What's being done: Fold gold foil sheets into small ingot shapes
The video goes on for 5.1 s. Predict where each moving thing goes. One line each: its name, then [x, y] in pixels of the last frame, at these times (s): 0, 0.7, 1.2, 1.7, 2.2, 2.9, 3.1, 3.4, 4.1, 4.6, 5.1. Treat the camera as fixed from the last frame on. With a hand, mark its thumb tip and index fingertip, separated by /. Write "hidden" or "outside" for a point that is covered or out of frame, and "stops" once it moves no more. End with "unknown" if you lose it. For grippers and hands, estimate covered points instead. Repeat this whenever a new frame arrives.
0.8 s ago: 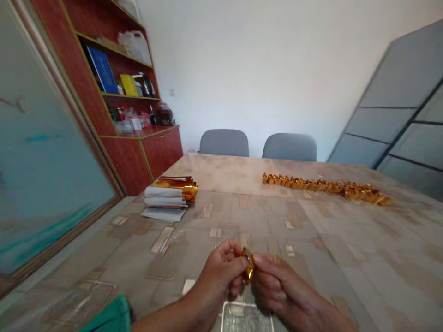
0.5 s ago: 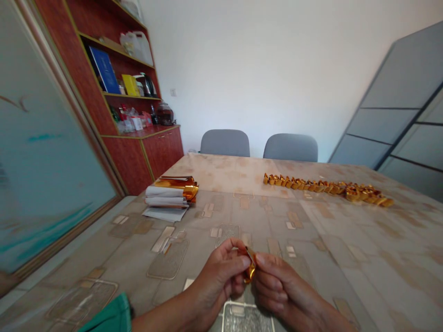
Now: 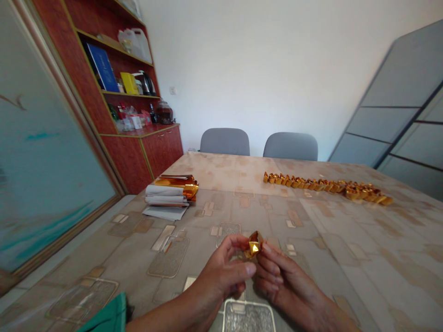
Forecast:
folded gold foil ingot: [255, 245] [260, 273] [250, 244] [254, 254] [250, 249] [250, 249] [253, 250] [257, 253] [259, 257] stops
left hand: [256, 265]/[250, 247] [251, 255]/[259, 243] [248, 244]/[247, 237] [254, 264]/[249, 248] [255, 258]/[248, 245] [253, 253]/[245, 247] [255, 257]/[248, 247] [257, 260]/[251, 250] [258, 262]/[253, 249] [256, 261]/[251, 249] [256, 260]/[249, 247]
right hand: [265, 247]/[266, 258] [270, 265]/[262, 273] [265, 255]/[252, 232] [255, 266]/[257, 267] [254, 265]/[250, 265] [251, 261]/[254, 268] [254, 253]/[262, 263] [254, 257]/[260, 265] [255, 260]/[258, 262] [251, 268]/[258, 259] [253, 266]/[257, 258]

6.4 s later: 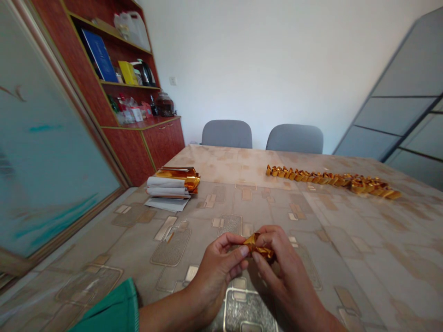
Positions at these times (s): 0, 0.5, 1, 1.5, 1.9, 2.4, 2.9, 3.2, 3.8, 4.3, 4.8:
folded gold foil ingot: [258, 246] [259, 246] [260, 245] [257, 250] [259, 260] [259, 259] [254, 254] [254, 264] [256, 276] [253, 267] [254, 246]
left hand: [254, 248]/[242, 246] [257, 249]/[245, 248] [256, 250]/[244, 248] [253, 250]/[242, 240] [257, 257]/[253, 257] [258, 258]/[251, 256] [250, 250]/[244, 244] [249, 257]/[247, 251] [250, 263]/[247, 256] [254, 259]/[246, 253] [248, 241]/[246, 243]
right hand: [257, 251]/[254, 255] [258, 250]/[261, 255] [257, 252]/[261, 252] [259, 256]/[258, 251] [250, 252]/[256, 251] [251, 254]/[257, 250] [260, 246]/[266, 276] [265, 252]/[278, 287] [264, 258]/[287, 299] [262, 252]/[282, 292] [264, 246]/[255, 250]

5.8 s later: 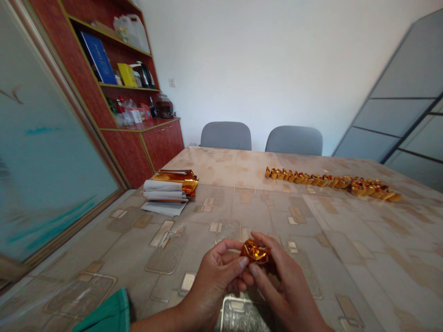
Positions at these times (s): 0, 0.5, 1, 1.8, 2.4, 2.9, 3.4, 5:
folded gold foil ingot: [255, 252] [256, 250] [259, 255] [253, 253] [254, 254] [253, 253] [248, 250] [351, 198]
left hand: [254, 258]/[245, 252] [255, 259]/[246, 254] [255, 261]/[246, 255] [247, 252]/[237, 246] [248, 252]/[239, 247] [250, 251]/[242, 251] [245, 247]/[240, 239] [239, 250]/[238, 250]
right hand: [254, 264]/[250, 239] [256, 256]/[248, 241] [250, 261]/[246, 240] [248, 267]/[243, 262] [250, 269]/[242, 250] [250, 262]/[248, 268] [248, 267]/[250, 247] [346, 200]/[350, 201]

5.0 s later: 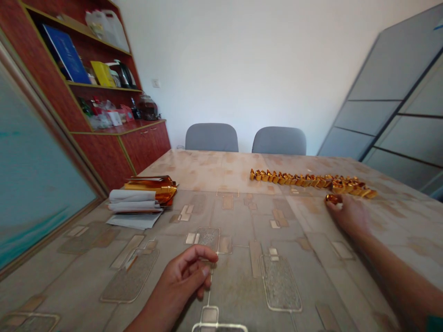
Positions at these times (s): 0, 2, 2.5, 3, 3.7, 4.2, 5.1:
gold foil sheet with white back: hidden [141, 193] [146, 193] [144, 194] [136, 184] [240, 272] [234, 300]
left hand: [214, 266]/[216, 265] [130, 204]/[138, 190] [132, 216]/[135, 211] [121, 204]/[134, 208] [106, 198]/[113, 200] outside [206, 322]/[218, 317]

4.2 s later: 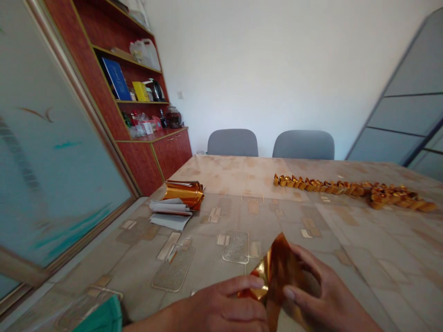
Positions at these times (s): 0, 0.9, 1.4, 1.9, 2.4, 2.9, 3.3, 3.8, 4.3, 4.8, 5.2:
gold foil sheet with white back: [276, 277] [271, 304] [263, 294] [261, 281] [260, 276] [260, 274] stops
left hand: outside [246, 320]/[257, 318] [231, 303]/[250, 301] [233, 284]/[229, 288] [230, 272]/[239, 252] [231, 267]/[239, 249] [231, 268]/[239, 255] [230, 268]/[236, 264] [229, 267]/[233, 261] [229, 267]/[235, 261] [232, 267]/[234, 274]
right hand: [283, 281]/[276, 241] [290, 280]/[288, 300] [310, 330]/[280, 317] [286, 306]/[288, 307] [281, 278]/[288, 292] [280, 274]/[290, 285] stops

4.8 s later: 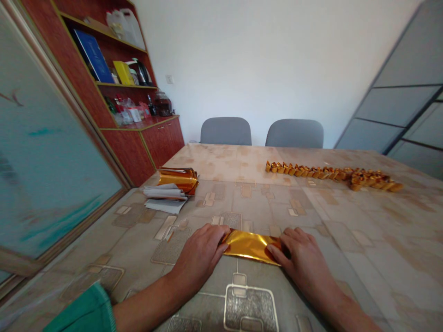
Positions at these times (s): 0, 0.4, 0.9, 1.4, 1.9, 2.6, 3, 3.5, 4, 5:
gold foil sheet with white back: [251, 246] [251, 246] [252, 246] [252, 247] [252, 247] [248, 257] [247, 255] [249, 254] [248, 253] [247, 249]
left hand: [223, 243]/[229, 238] [226, 243]/[228, 249] [228, 248]/[229, 248] [227, 248]/[230, 248] [228, 247]/[231, 248] [220, 259]/[229, 264] [217, 255]/[232, 255] [225, 256]/[226, 254] [228, 249]/[226, 247] [248, 289]/[265, 262]
right hand: [269, 245]/[278, 255] [270, 246]/[277, 253] [271, 243]/[279, 255] [274, 248]/[282, 258] [273, 248]/[282, 256] [279, 278]/[270, 278] [280, 284]/[263, 287] [270, 259]/[271, 266] [267, 256]/[259, 249] [263, 249]/[261, 248]

